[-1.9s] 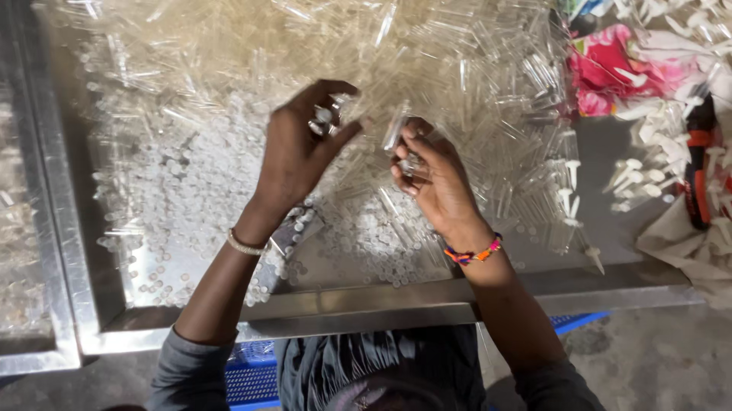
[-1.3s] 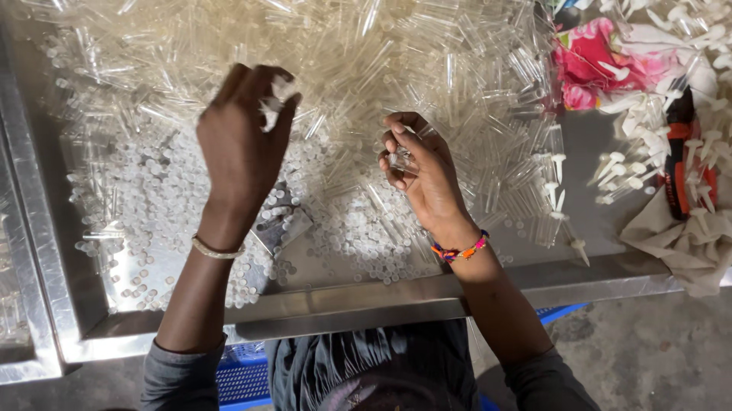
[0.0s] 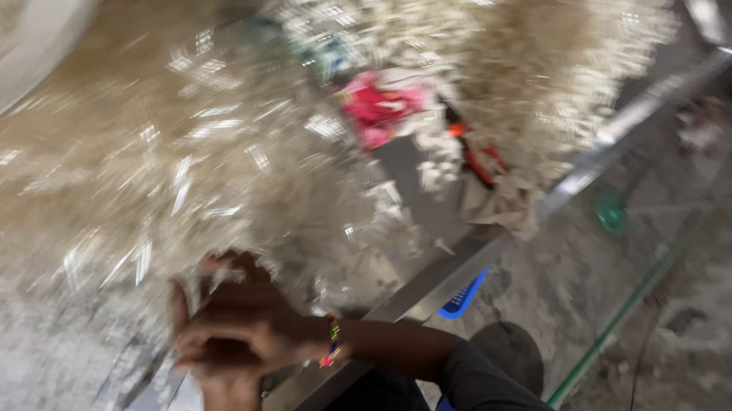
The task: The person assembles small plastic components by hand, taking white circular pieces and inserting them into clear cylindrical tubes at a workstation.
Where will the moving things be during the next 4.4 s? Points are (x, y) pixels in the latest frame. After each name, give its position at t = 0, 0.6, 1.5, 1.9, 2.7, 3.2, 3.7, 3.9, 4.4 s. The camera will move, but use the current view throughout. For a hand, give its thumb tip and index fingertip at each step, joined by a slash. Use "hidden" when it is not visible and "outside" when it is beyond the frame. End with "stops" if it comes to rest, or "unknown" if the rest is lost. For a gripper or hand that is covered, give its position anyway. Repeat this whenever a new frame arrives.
bunch of capped clear tubes: hidden (205, 295) hidden hidden outside hidden hidden hidden hidden
left hand: (234, 280)/(258, 256) (191, 265)/(213, 249) (50, 180)/(48, 157) (47, 181)/(59, 167) outside outside outside (26, 400)/(24, 395) (114, 381)/(118, 362)
right hand: (189, 369)/(192, 339) (195, 366)/(191, 335) (166, 374)/(162, 367) (178, 380)/(174, 370) (186, 378)/(178, 375) (194, 371)/(177, 371) (197, 340)/(175, 323) (205, 328)/(180, 316) (214, 318)/(169, 309)

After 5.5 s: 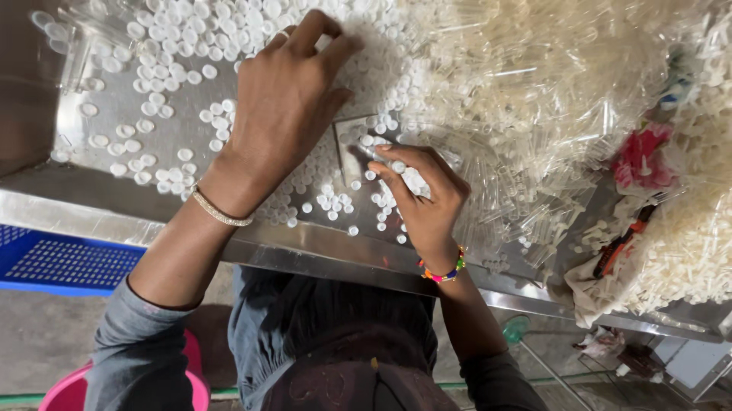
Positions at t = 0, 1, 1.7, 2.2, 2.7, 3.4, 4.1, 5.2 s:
bunch of capped clear tubes: (414, 180) (464, 176) (400, 187) (467, 120) (424, 113) (443, 145) (452, 150) (473, 179)
left hand: (343, 89)/(355, 51) (398, 174)/(417, 158) (340, 98)/(352, 55) (353, 85)/(360, 71) (368, 101)/(369, 91) (386, 176)/(399, 166) (402, 182)/(402, 165) (403, 175)/(392, 155)
right hand: (377, 161)/(387, 146) (434, 157)/(443, 138) (369, 171)/(386, 159) (464, 100)/(466, 84) (430, 115)/(420, 77) (447, 150)/(447, 105) (439, 147)/(446, 104) (423, 163)/(430, 138)

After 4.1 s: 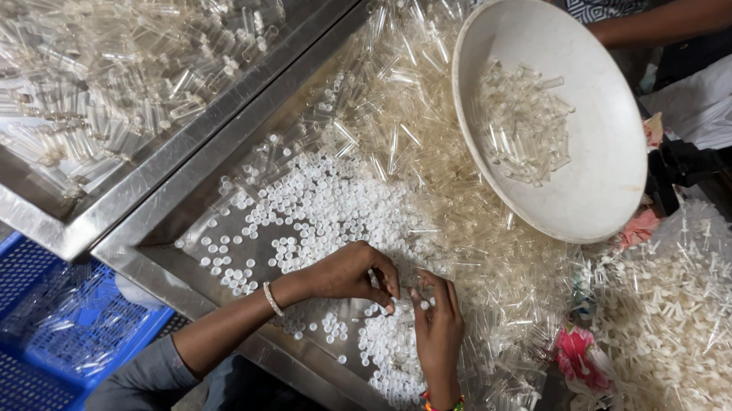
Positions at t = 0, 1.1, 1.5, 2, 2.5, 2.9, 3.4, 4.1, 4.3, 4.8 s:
bunch of capped clear tubes: (426, 301) (439, 318) (417, 320) (409, 315) (405, 308) (414, 310) (426, 312) (393, 303) (414, 300) hidden
left hand: (391, 308)/(393, 297) (392, 306)/(387, 292) (394, 308)/(390, 297) (381, 299)/(381, 283) (365, 246)/(372, 243) (382, 256)/(391, 252) (391, 302)/(400, 292) (377, 251)/(382, 241) (378, 248)/(379, 243) (381, 294)/(393, 286)
right hand: (417, 298)/(423, 270) (406, 301)/(412, 285) (401, 309)/(409, 284) (399, 301)/(406, 299) (385, 295)/(399, 295) (421, 253)/(413, 227) (409, 298)/(415, 292) (380, 283)/(394, 290) (392, 272)/(405, 277) (393, 254)/(390, 233)

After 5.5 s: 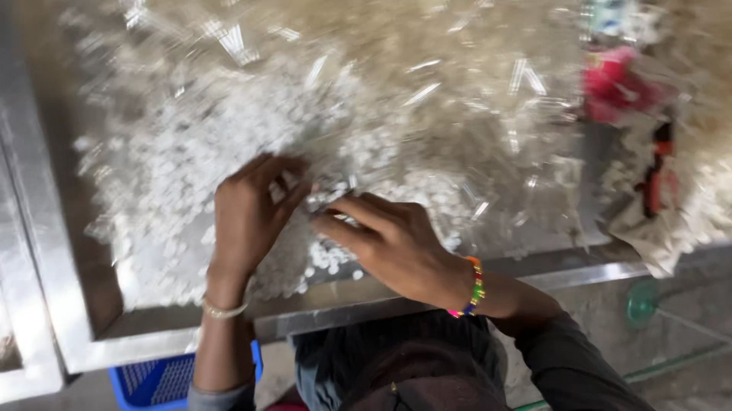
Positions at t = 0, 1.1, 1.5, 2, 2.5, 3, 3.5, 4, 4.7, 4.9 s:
bunch of capped clear tubes: hidden (363, 216) (371, 167) (416, 220) (368, 226) (385, 184) (362, 172) (409, 217) (357, 219) (356, 217)
left hand: (307, 185)/(303, 165) (291, 164)/(292, 154) (334, 204)/(339, 192) (343, 213)/(349, 197) (325, 188)/(323, 167) (298, 168)/(297, 160) (320, 182)/(320, 176) (329, 209)/(336, 197) (288, 163)/(283, 149) (295, 165)/(291, 157)
right hand: (334, 244)/(314, 224) (335, 211)/(336, 197) (343, 159)/(354, 155) (375, 209)/(383, 192) (348, 219)/(356, 209) (350, 175)/(358, 164) (352, 172)/(349, 139) (371, 207)/(372, 191) (331, 200)/(335, 194) (328, 201)/(340, 198)

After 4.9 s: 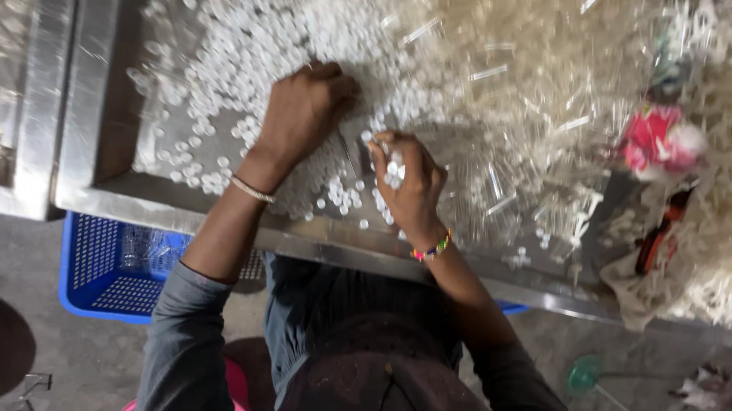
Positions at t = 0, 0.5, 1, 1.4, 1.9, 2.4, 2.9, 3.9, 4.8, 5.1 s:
bunch of capped clear tubes: (395, 169) (408, 163) (405, 164) (441, 195) hidden hidden hidden hidden hidden hidden
left hand: (351, 101)/(350, 92) (356, 105)/(352, 96) (359, 103)/(361, 93) (355, 95)/(356, 81) (370, 121)/(375, 109) (383, 144)/(387, 137) (383, 161)/(391, 155) (381, 160)/(386, 152) (382, 160)/(387, 150) (387, 160)/(390, 145)
right hand: (372, 145)/(388, 143) (377, 149)/(393, 141) (381, 155)/(393, 140) (415, 152)/(429, 140) outside (256, 24)/outside (194, 123)/(134, 106) (318, 24)/outside (405, 142)/(401, 124) (418, 141)/(424, 123)

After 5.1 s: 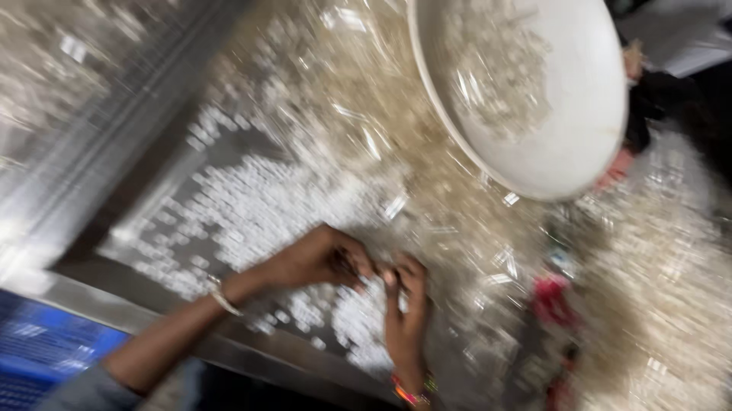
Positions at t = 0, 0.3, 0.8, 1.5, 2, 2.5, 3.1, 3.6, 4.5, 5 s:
bunch of capped clear tubes: (401, 297) (398, 305) (389, 300) (372, 299) (377, 302) (383, 306) (403, 294) (421, 284) (391, 310) (366, 296)
left hand: (364, 292)/(368, 279) (359, 290)/(365, 278) (352, 279)/(347, 252) (334, 231)/(333, 223) (353, 275)/(364, 264) (348, 288)/(364, 275) (346, 240)/(360, 223) (348, 235)/(348, 229) (361, 283)/(352, 269) (338, 226)/(333, 225)
right hand: (390, 278)/(396, 263) (386, 283)/(392, 269) (367, 281)/(379, 275) (350, 282)/(363, 277) (380, 269)/(379, 244) (370, 298)/(377, 295) (349, 278)/(344, 259) (393, 258)/(396, 264) (368, 289)/(388, 284) (347, 279)/(367, 279)

